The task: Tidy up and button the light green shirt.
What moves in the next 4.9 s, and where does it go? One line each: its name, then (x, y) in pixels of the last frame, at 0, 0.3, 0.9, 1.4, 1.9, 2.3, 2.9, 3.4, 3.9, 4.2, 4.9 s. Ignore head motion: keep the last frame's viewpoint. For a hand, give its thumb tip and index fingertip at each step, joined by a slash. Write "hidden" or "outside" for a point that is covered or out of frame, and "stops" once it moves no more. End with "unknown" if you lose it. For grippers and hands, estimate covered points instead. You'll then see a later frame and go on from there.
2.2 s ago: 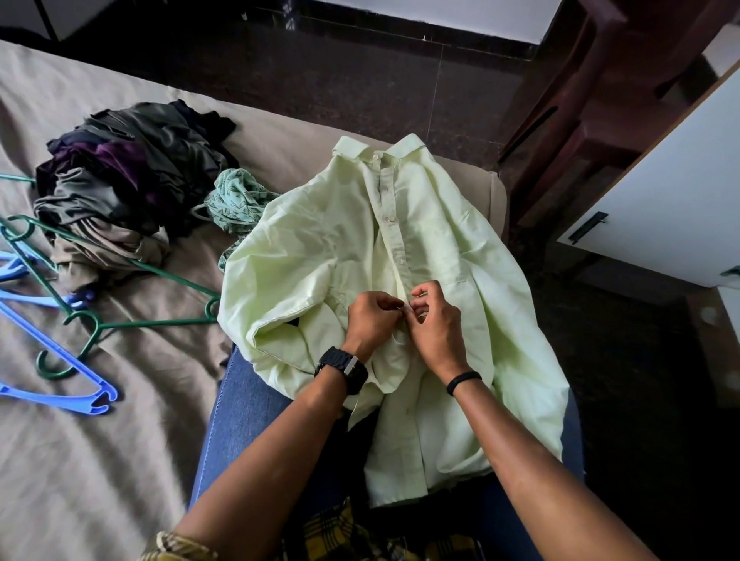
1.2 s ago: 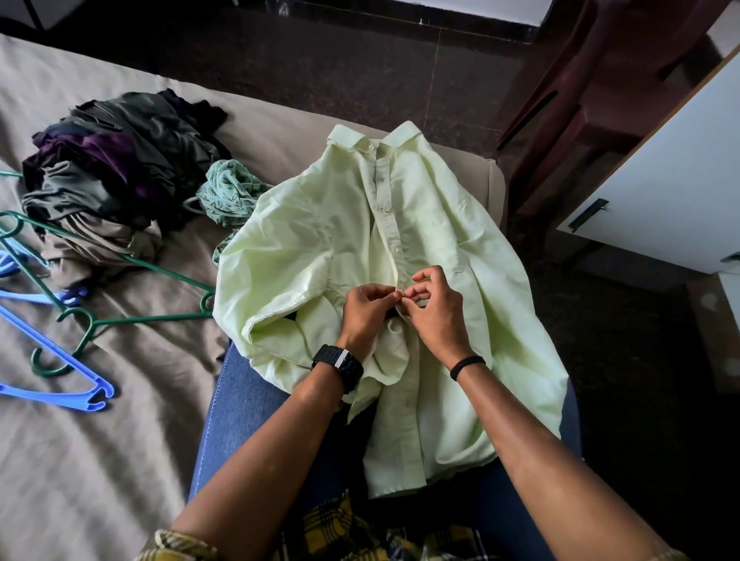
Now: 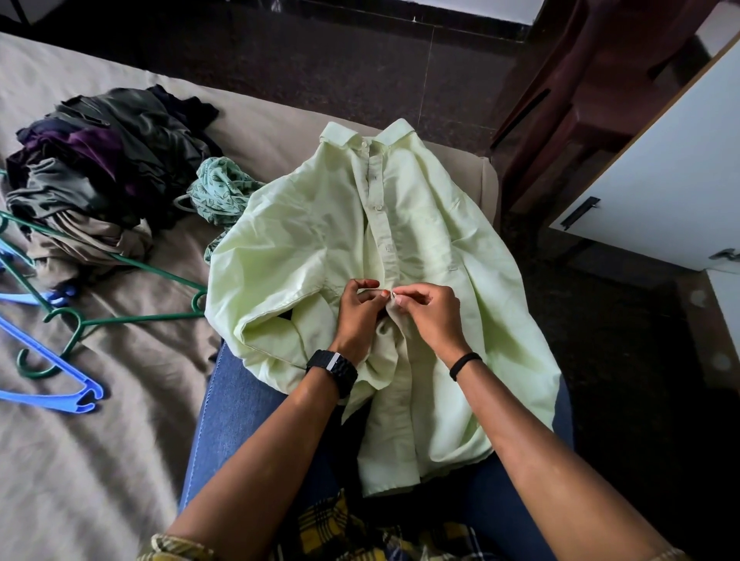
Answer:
light green shirt: (388, 273) (388, 273) (389, 275) (390, 272) (392, 283) (394, 285) (397, 286) (396, 285) (400, 285) stops
left hand: (385, 295)/(377, 287) (382, 299)/(375, 290) (387, 295)/(374, 294) (393, 288)/(390, 282) (390, 325)/(385, 324) (401, 338)/(393, 322) (406, 338)/(405, 339) (400, 334)/(405, 337) (410, 329)/(409, 324) (424, 320)/(421, 314) (427, 323)/(430, 322)
right hand: (399, 298)/(395, 291) (393, 301)/(395, 294) (399, 297)/(397, 297) (400, 285)/(403, 285) (395, 331)/(393, 325) (405, 333)/(400, 323) (409, 331)/(414, 320) (408, 335)/(419, 319) (422, 318)/(430, 306) (435, 317)/(442, 298) (431, 324)/(435, 307)

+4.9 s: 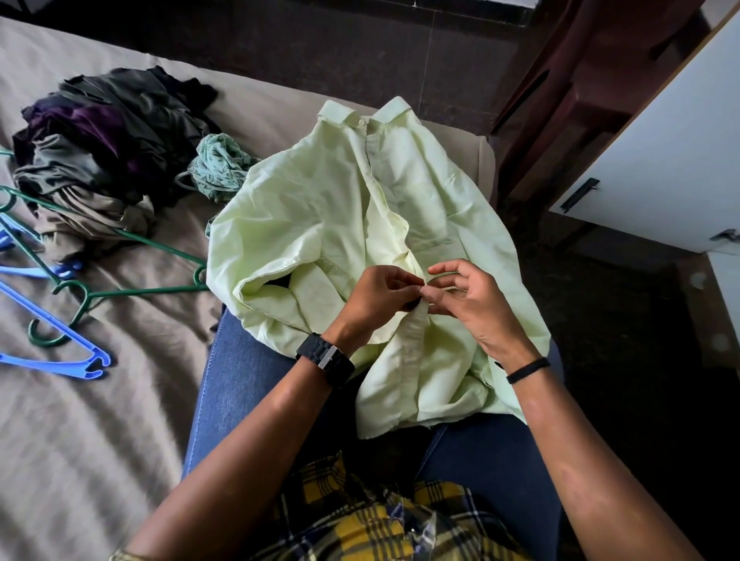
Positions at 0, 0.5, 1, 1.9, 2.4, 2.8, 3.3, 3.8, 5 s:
left hand: (420, 289)/(423, 287) (419, 290)/(421, 290) (416, 294)/(417, 292) (411, 301)/(415, 299) (420, 290)/(423, 297) (418, 295)/(413, 291) (419, 279)/(412, 272) (427, 341)/(411, 319) (427, 376)/(441, 381)
right hand: (424, 288)/(428, 273) (421, 281)/(432, 274) (422, 290)/(435, 277) (414, 298)/(421, 279) (421, 297)/(427, 277) (416, 297)/(436, 280) (429, 278)/(437, 281) (432, 313)/(434, 310) (441, 378)/(434, 364)

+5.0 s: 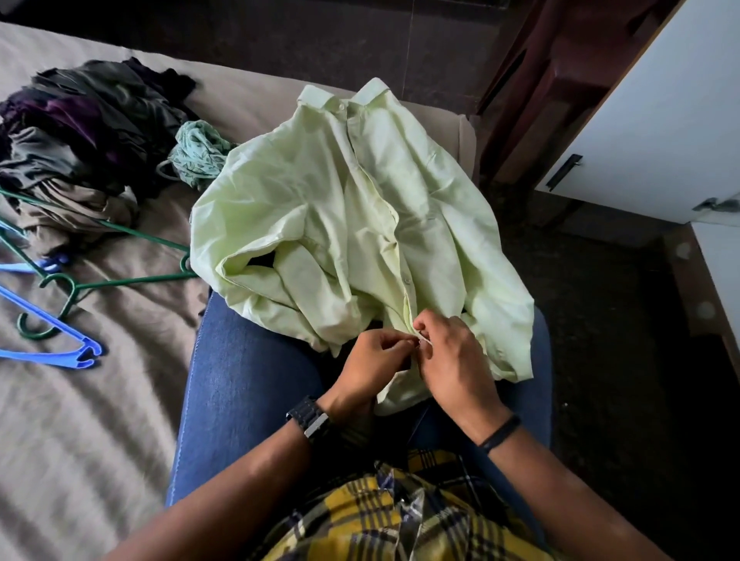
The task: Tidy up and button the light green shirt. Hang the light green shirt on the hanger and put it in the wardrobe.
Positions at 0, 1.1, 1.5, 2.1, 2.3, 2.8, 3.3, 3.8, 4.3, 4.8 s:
light green shirt: (384, 237) (379, 239) (378, 240) (374, 244) (368, 234) stops
green plastic hanger: (83, 251) (83, 251) (83, 251) (83, 251) (83, 251) (83, 251) (76, 258) (123, 150) (343, 113) (395, 115)
left hand: (413, 344)/(426, 348) (404, 343)/(398, 343) (405, 356)/(416, 343) (358, 290)/(350, 277) (277, 235)/(269, 215) (150, 275)/(141, 271) (120, 288)/(119, 279) (151, 217)/(153, 211) (359, 176)/(362, 171) (355, 143)/(359, 151)
right hand: (426, 345)/(418, 332) (405, 346)/(405, 336) (409, 353)/(419, 334) (367, 291)/(371, 281) (294, 239)/(296, 229) (160, 255)/(154, 250) (166, 276)/(161, 261) (159, 177)/(169, 130) (326, 133)/(309, 128) (391, 111)/(379, 128)

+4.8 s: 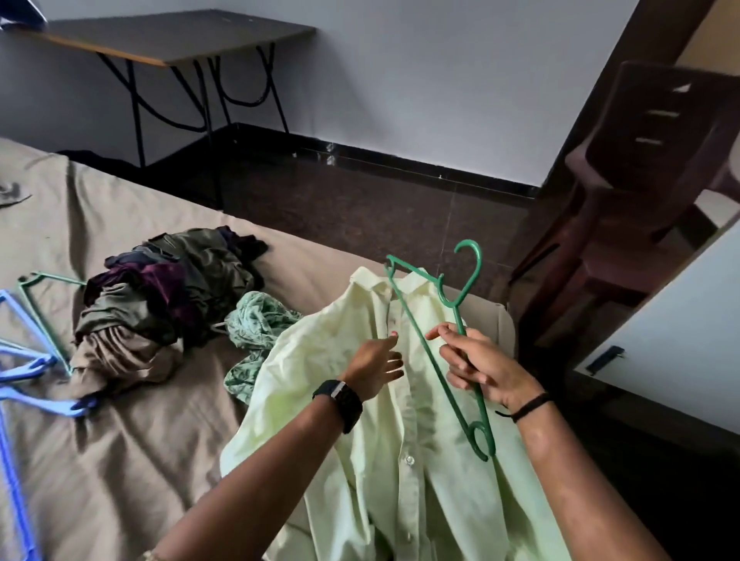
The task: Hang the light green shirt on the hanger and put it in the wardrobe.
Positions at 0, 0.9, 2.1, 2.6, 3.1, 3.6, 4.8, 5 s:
light green shirt: (402, 434) (397, 374) (383, 349) (378, 354) (389, 367) (400, 368) (443, 346) (472, 325)
green plastic hanger: (443, 333) (446, 256) (385, 264) (368, 259) (370, 270) (390, 278) (469, 218) (499, 182)
left hand: (399, 337)/(401, 344) (357, 281)/(363, 271) (358, 241)/(355, 243) (344, 239)/(345, 238) (340, 249)/(357, 240) (362, 256)/(380, 248) (457, 175)/(454, 166) (487, 124)/(485, 109)
right hand: (439, 327)/(426, 340) (478, 243)/(477, 238) (397, 231)/(398, 228) (404, 266)/(390, 258) (443, 300)/(433, 290) (498, 264)/(476, 263) (540, 209)/(538, 194) (576, 174)/(574, 182)

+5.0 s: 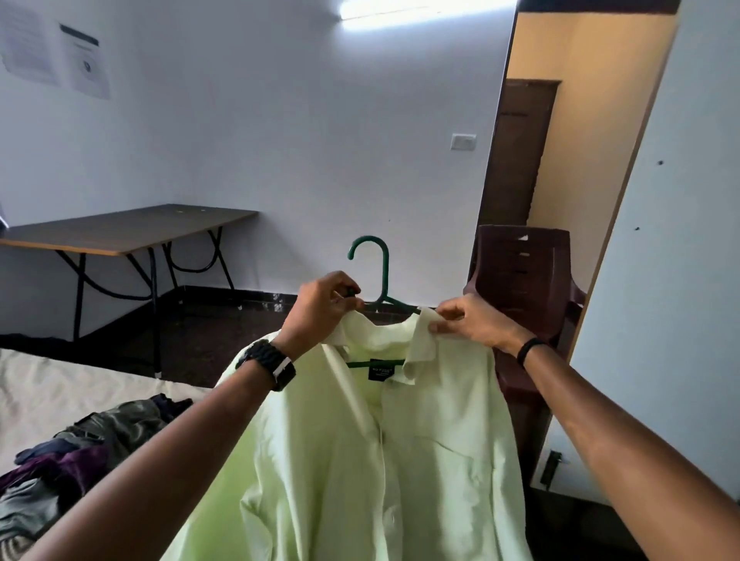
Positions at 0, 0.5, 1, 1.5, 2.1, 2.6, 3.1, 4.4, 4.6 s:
light green shirt: (372, 457) (424, 346) (451, 302) (437, 250) (435, 273) (411, 279) (403, 271) (347, 451) outside
green plastic hanger: (379, 335) (420, 201) (470, 120) (515, 30) (480, 68) (450, 82) (448, 73) (342, 328) (334, 439)
left hand: (360, 301)/(357, 292) (352, 177)/(330, 189) (381, 63)/(343, 101) outside outside (375, 15)/outside outside (303, 303)/(267, 313) (308, 419)/(281, 420)
right hand: (424, 327)/(430, 329) (495, 176)/(508, 170) (574, 85)/(580, 87) outside outside (507, 39)/(497, 16) (515, 29)/outside (395, 315)/(387, 310) (377, 429)/(377, 430)

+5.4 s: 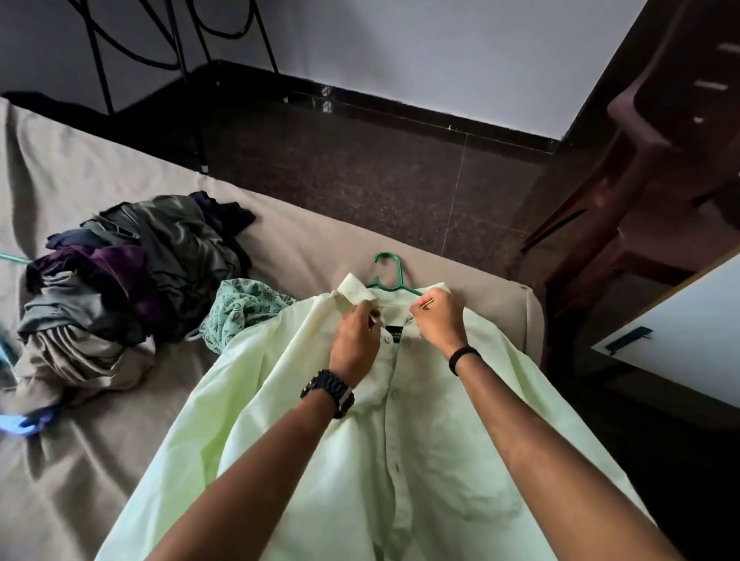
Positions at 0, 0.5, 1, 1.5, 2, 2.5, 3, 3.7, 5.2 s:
light green shirt: (387, 457) (390, 460) (392, 461) (391, 461) (391, 465) (393, 463) (391, 450) (390, 433) (389, 437)
left hand: (374, 327)/(372, 320) (386, 347)/(383, 345) (389, 352)/(390, 357) (398, 351)/(401, 349) (400, 345)/(407, 352) (398, 348)/(399, 342) (385, 323)/(385, 322) (379, 318)/(377, 315) (397, 316)/(400, 315)
right hand: (413, 309)/(414, 309) (400, 354)/(418, 349) (414, 357)/(415, 365) (407, 349)/(403, 345) (403, 350)/(399, 351) (404, 351)/(402, 353) (414, 326)/(409, 327) (412, 328)/(409, 321) (410, 317)/(420, 305)

